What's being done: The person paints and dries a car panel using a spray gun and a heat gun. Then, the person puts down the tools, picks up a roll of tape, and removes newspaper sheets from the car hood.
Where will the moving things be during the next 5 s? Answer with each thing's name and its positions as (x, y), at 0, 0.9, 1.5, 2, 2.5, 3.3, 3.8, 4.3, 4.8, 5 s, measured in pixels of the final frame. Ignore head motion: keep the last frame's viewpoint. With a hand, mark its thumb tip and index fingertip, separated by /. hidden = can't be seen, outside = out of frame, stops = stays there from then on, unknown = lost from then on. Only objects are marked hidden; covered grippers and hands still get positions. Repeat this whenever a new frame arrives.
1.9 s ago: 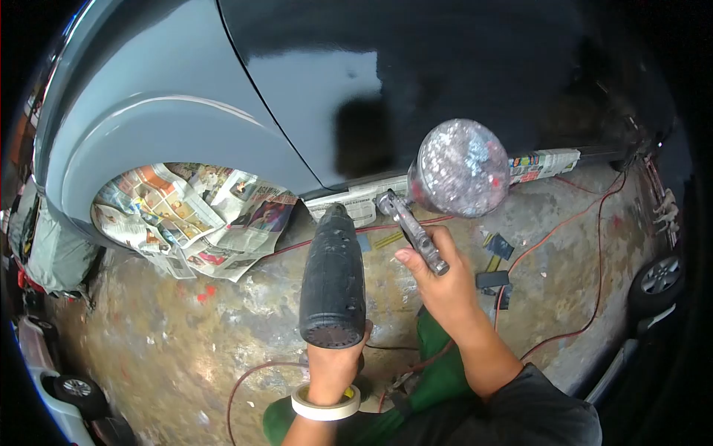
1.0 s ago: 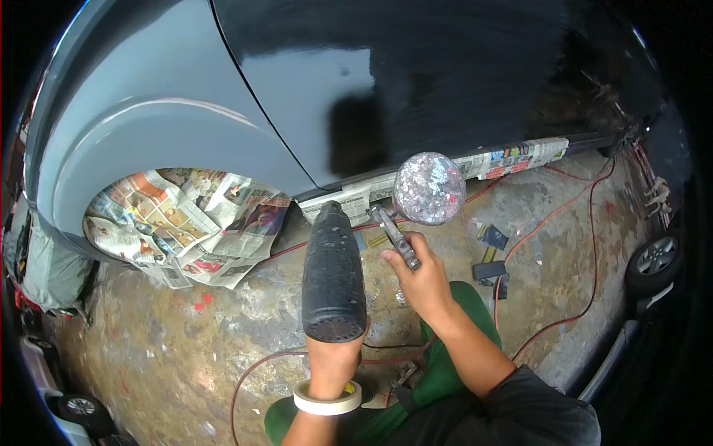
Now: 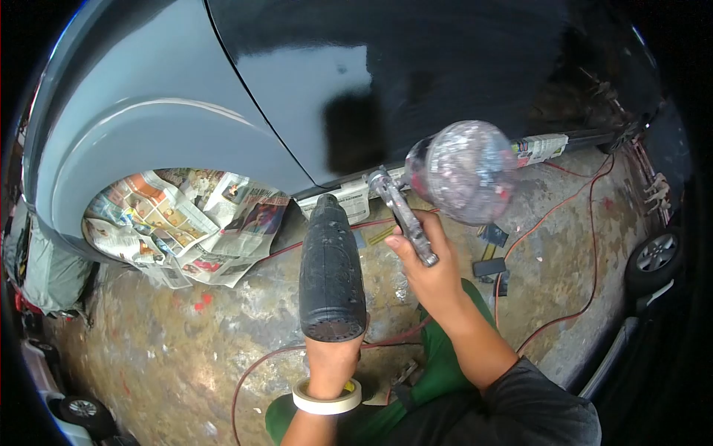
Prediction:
dark gray heat gun: (331, 273) (342, 270) (346, 271) (349, 271) (354, 271) (357, 271) (367, 271) (358, 270) stops
paint-stained spray gun with cup: (428, 194) (448, 203) (426, 201) (434, 202) (444, 198) (432, 198) (465, 195) (430, 196) (478, 192) (461, 192)
roll of white masking tape: (326, 398) (334, 396) (337, 397) (339, 398) stops
left hand: (359, 318)/(351, 304) (366, 311)/(349, 276) unknown
right hand: (387, 242)/(404, 216) (404, 248)/(417, 229) (396, 243)/(412, 227) (402, 241)/(415, 226) (409, 240)/(422, 225) (406, 236)/(419, 227) (423, 232)/(434, 215) (407, 232)/(419, 226) (433, 231)/(444, 214) (425, 227)/(436, 213)

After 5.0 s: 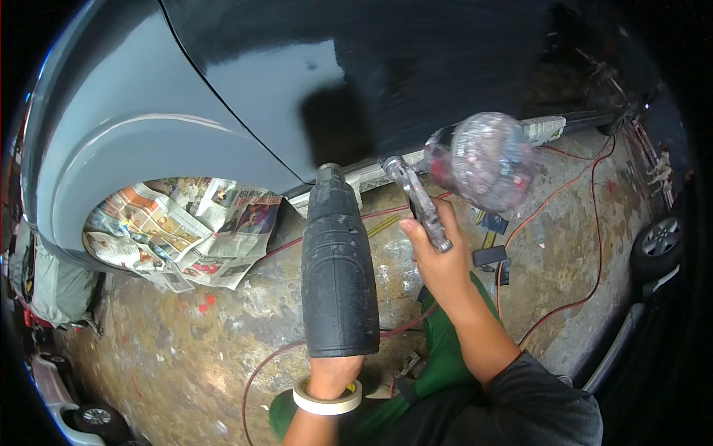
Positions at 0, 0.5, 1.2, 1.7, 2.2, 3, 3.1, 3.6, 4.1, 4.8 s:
dark gray heat gun: (339, 266) (334, 269) (332, 268) (335, 269) (330, 269) (324, 269) stops
paint-stained spray gun with cup: (441, 183) (417, 184) (425, 189) (434, 185) (403, 194) (403, 190) (393, 194) (414, 185) (405, 199) (402, 200)
left hand: (365, 316)/(354, 282) (358, 319)/(351, 293) (356, 319)/(349, 294) (361, 317)/(351, 286) (358, 318)/(348, 295) (350, 317)/(340, 290) (350, 317)/(343, 292) (351, 318)/(339, 294) (344, 320)/(333, 283) (349, 321)/(335, 293)
right hand: (403, 223)/(417, 207) (395, 223)/(409, 220) (394, 228)/(409, 214) (396, 230)/(412, 213) (382, 232)/(398, 217) (375, 233)/(391, 211) (372, 234)/(388, 215) (378, 229)/(394, 206) (382, 231)/(395, 221) (378, 232)/(391, 224)

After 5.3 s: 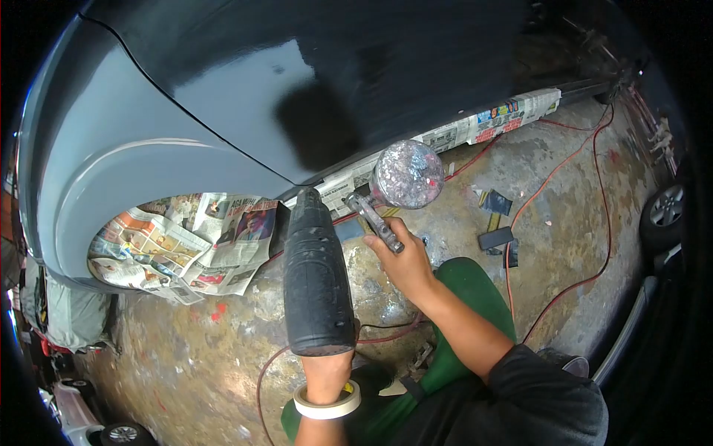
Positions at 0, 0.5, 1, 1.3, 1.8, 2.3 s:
dark gray heat gun: (316, 277) (325, 275) (325, 272) (336, 261) (340, 240) (343, 215)
paint-stained spray gun with cup: (388, 198) (405, 194) (429, 193) (409, 187) (467, 182) (470, 223)
roll of white masking tape: (326, 401) (326, 399) (324, 395) (327, 386) (335, 366) (344, 343)
left hand: (350, 325)/(337, 299) (353, 317)/(338, 289) (354, 304)/(335, 268) (367, 305)/(344, 264) (368, 288)/(358, 266) (375, 261)/(365, 241)
right hand: (368, 239)/(381, 224) (380, 236)/(392, 224) (382, 243)/(395, 219) (386, 230)/(395, 214) (444, 195)/(445, 194) (454, 225)/(453, 228)

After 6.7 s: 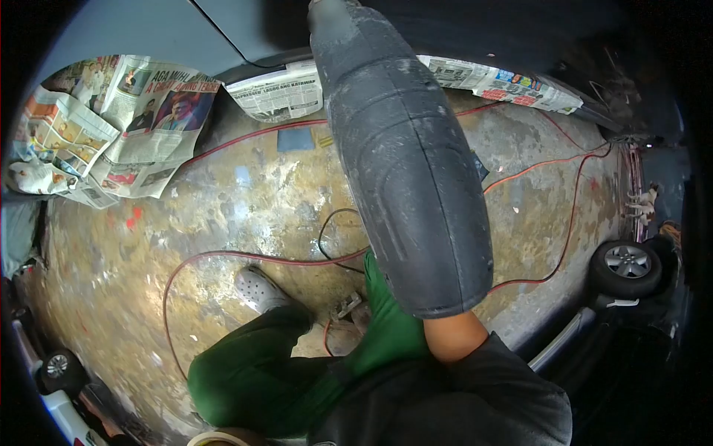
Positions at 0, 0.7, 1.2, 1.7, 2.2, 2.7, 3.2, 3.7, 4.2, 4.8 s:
dark gray heat gun: hidden hidden (385, 152) (441, 136) (388, 134) (375, 121) (376, 116) (373, 115) (381, 123) (381, 123)
roll of white masking tape: hidden hidden (229, 433) (228, 438) hidden hidden hidden (199, 399) (349, 423) outside

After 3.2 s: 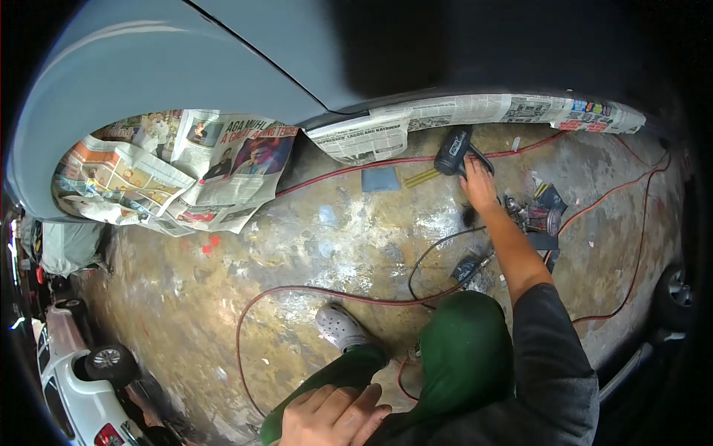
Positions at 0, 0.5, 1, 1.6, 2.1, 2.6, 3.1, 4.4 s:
left hand: (382, 407)/(378, 386) (414, 385)/(403, 371) (462, 444)/(446, 406) outside unknown
right hand: (463, 179)/(467, 157) (459, 188)/(463, 162) (458, 358)/(464, 350) outside unknown

